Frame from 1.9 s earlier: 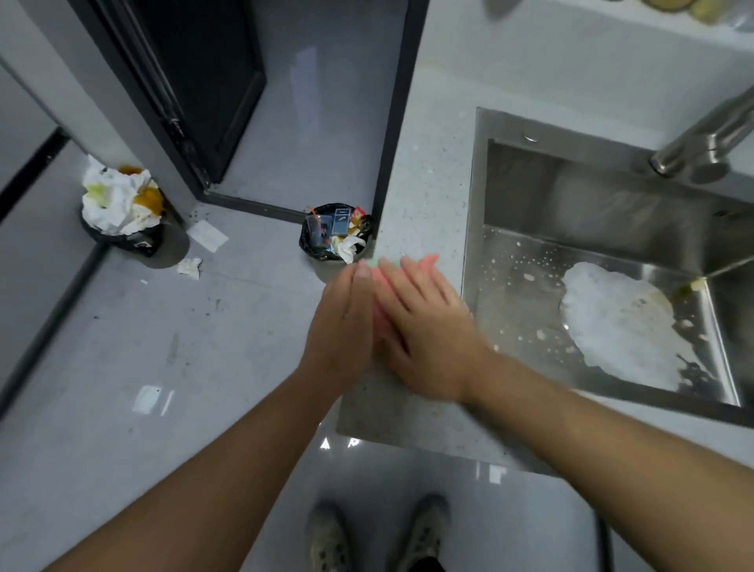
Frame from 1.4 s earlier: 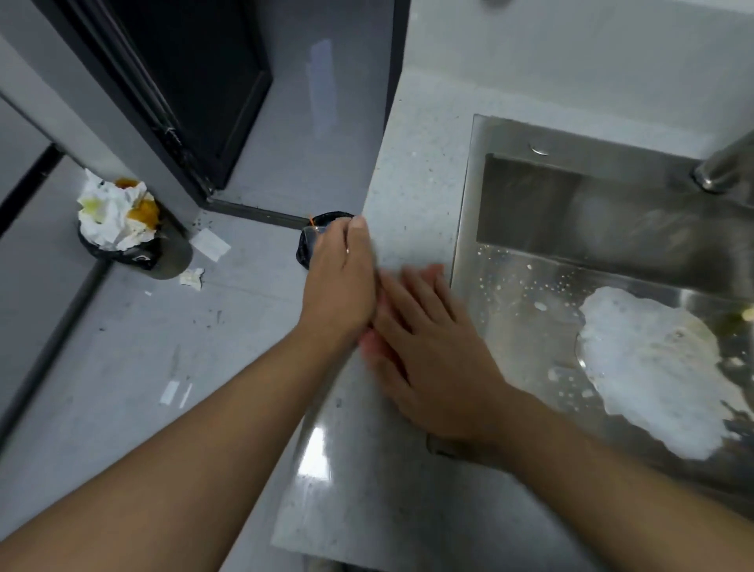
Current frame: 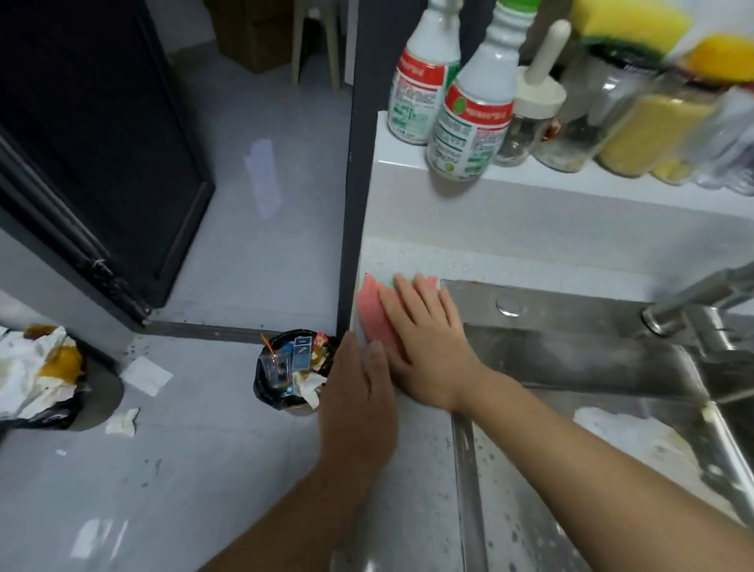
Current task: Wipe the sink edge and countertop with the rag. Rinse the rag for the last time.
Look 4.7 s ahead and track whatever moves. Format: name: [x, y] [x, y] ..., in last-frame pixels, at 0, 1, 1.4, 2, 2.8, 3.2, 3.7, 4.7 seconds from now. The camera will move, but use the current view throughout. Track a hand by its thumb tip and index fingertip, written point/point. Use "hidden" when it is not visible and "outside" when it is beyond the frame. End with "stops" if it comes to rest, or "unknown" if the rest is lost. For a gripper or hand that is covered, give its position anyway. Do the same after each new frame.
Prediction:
pink and green rag: [383, 307] [486, 267] [607, 280] [615, 279] [693, 542] outside outside [705, 475]
steel faucet lever handle: [728, 344] [728, 344] [728, 344] [728, 344] [728, 344] [728, 344] [741, 329] [747, 345]
left hand: [376, 340]/[372, 326] [396, 311]/[376, 295] [450, 307]/[439, 293] [467, 318]/[444, 296] [580, 485]/[582, 467] [734, 402]/[726, 392] outside [729, 478]/[738, 482]
right hand: [380, 339]/[383, 285] [460, 285]/[468, 251] [585, 284]/[606, 264] [596, 297]/[602, 276] [719, 536]/[676, 500] outside/[720, 503] outside/[736, 508] [727, 498]/[694, 472]

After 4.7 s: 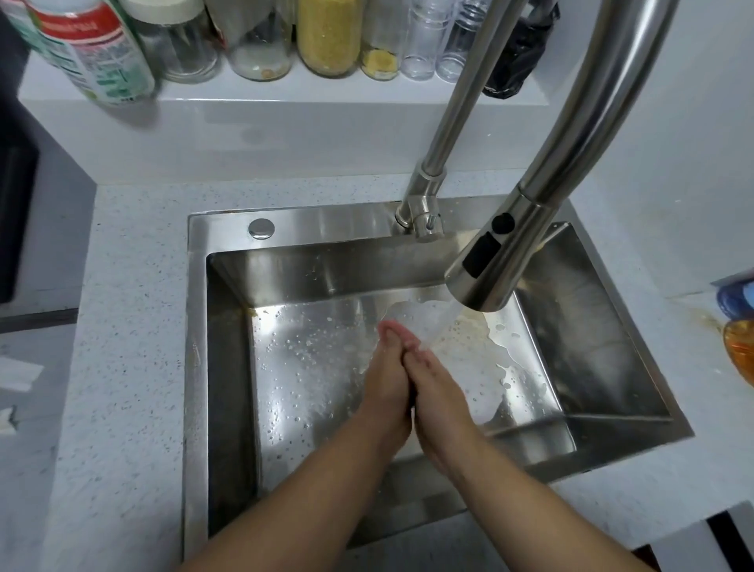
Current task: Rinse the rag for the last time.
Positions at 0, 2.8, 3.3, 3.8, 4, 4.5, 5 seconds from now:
pink and green rag: [398, 335] [421, 367] [418, 370] [414, 374] [409, 379] [427, 390] [451, 405]
right hand: [412, 349]/[390, 335] [431, 362]/[420, 331] [413, 328]/[391, 322] [415, 343]/[399, 342] [407, 343]/[393, 345] [388, 353]/[376, 367] [396, 380]/[392, 407]

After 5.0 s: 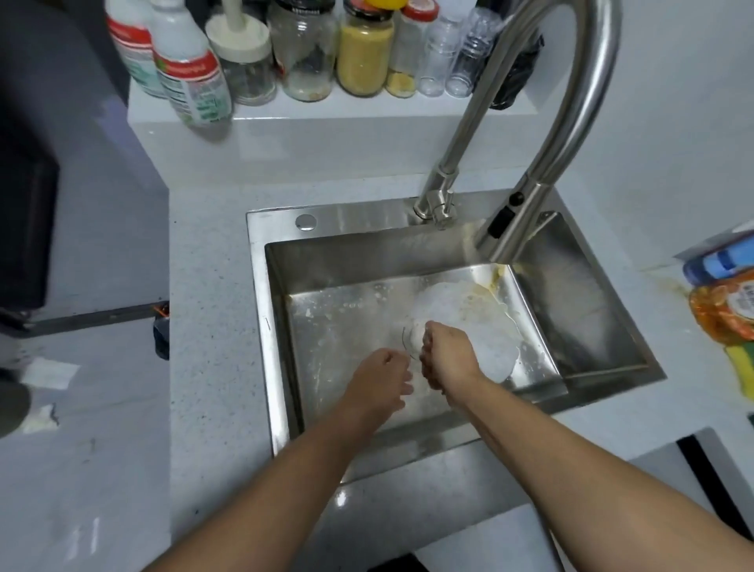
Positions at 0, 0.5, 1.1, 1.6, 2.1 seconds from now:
pink and green rag: [478, 341] [505, 346] [664, 304] [651, 292] [690, 302]
left hand: [402, 354]/[411, 363] [494, 359]/[505, 336] [678, 278]/[651, 272] [650, 258]/[650, 264] [687, 250]/[707, 278]
right hand: [430, 333]/[431, 349] [506, 328]/[493, 332] [688, 272]/[658, 286] [678, 282]/[655, 286] [683, 287]/[674, 281]

